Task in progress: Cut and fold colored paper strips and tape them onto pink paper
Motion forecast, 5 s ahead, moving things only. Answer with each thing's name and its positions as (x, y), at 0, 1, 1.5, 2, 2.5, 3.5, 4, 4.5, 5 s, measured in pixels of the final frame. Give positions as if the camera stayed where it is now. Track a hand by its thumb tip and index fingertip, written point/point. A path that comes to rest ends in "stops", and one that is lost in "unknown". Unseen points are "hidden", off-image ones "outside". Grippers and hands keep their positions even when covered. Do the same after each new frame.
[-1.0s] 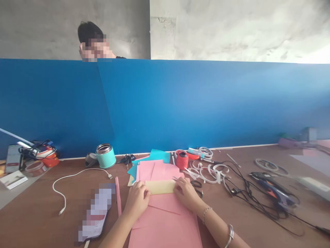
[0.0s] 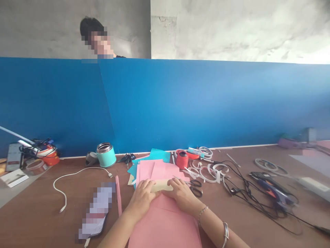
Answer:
left hand: (158, 194)/(163, 192) (148, 193)/(151, 196) (147, 190)/(148, 196) (147, 190)/(152, 190) (157, 193)/(161, 191) (147, 192)/(147, 199) (146, 189)/(148, 194) (144, 188)/(146, 190) (145, 187)/(146, 190)
right hand: (170, 193)/(162, 193) (177, 189)/(176, 194) (176, 187)/(175, 192) (177, 188)/(171, 186) (169, 192)/(162, 193) (179, 189)/(177, 193) (178, 187)/(176, 191) stops

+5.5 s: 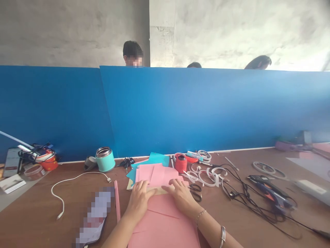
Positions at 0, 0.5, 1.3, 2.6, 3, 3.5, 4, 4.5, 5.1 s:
left hand: (149, 192)/(156, 191) (143, 195)/(154, 195) (145, 196)/(146, 199) (145, 191)/(145, 195) (147, 192)/(156, 190) (143, 195)/(154, 195) (142, 196)/(146, 199) (145, 193)/(147, 199) (144, 192)/(146, 195)
right hand: (174, 192)/(165, 189) (178, 193)/(169, 194) (175, 190)/(171, 190) (176, 190)/(174, 194) (176, 192)/(165, 187) (176, 193)/(166, 194) (179, 190)/(173, 186) (173, 191)/(173, 197) (175, 190)/(173, 194)

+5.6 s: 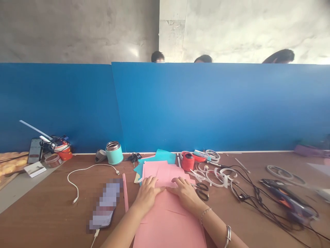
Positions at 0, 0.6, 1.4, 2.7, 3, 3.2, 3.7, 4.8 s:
pale yellow paper sheet: (165, 188) (166, 188) (161, 185) (160, 177) (164, 179) stops
left hand: (157, 188)/(166, 186) (143, 190)/(154, 191) (143, 188)/(154, 186) (168, 182)/(164, 187) (163, 181)/(162, 185) (163, 182)/(163, 184) (163, 182)/(162, 185) (161, 180)/(159, 185)
right hand: (177, 190)/(166, 187) (191, 190)/(180, 189) (177, 180)/(175, 184) (165, 186)/(166, 194) (167, 182)/(167, 189) (167, 183)/(168, 190) (169, 181)/(168, 187) (171, 179)/(171, 185)

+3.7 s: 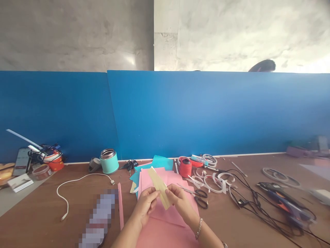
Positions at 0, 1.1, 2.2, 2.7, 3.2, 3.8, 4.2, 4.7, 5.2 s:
pale yellow paper sheet: (160, 187) (160, 186) (162, 185) (161, 186) (161, 185) (160, 186) (159, 185) (160, 219) (166, 182)
left hand: (160, 191)/(160, 194) (159, 188)/(157, 194) (155, 185)/(155, 188) (156, 185)/(154, 191) (154, 184)/(154, 189) (155, 188)/(152, 190) (150, 186)/(151, 189) (160, 195)/(165, 196) (148, 180)/(142, 177)
right hand: (166, 189)/(166, 196) (169, 187)/(169, 194) (173, 183)/(173, 190) (172, 184)/(172, 191) (174, 183)/(174, 190) (172, 185)/(172, 191) (172, 185)/(173, 191) (175, 184)/(170, 178) (181, 178)/(178, 180)

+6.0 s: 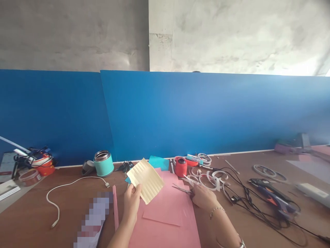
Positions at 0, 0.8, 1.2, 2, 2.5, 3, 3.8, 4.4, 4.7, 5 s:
pale yellow paper sheet: (145, 180) (145, 181) (148, 182) (163, 194) (141, 178) (139, 177) (159, 188) (159, 193) (161, 195) (161, 197)
black-handled scissors: (189, 192) (189, 191) (181, 185) (176, 180) (169, 189) (163, 196) (174, 180) (180, 176) (181, 175) (182, 174)
left hand: (142, 184)/(142, 181) (140, 184)/(140, 177) (142, 186)/(143, 177) (156, 193)/(156, 197) (135, 182)/(135, 190) (133, 183)/(132, 192) (151, 187)/(154, 187) (151, 187)/(142, 197) (152, 189)/(150, 198) (153, 188)/(150, 199)
right hand: (198, 197)/(193, 195) (194, 193)/(191, 192) (186, 187)/(180, 179) (170, 183)/(171, 174) (165, 191)/(164, 185) (164, 202)/(160, 196) (169, 185)/(170, 178) (172, 181)/(173, 176) (174, 182)/(175, 177) (176, 180)/(176, 175)

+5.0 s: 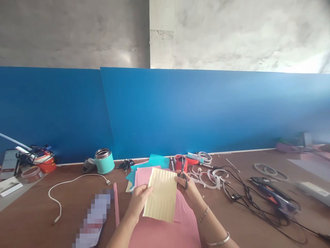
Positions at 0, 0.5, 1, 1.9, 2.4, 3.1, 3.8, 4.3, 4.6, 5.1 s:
pale yellow paper sheet: (161, 194) (151, 184) (141, 174) stops
black-handled scissors: (183, 172) (167, 188) (163, 191) stops
right hand: (176, 178)/(177, 173) (162, 193)/(162, 191) (160, 198)/(159, 196) stops

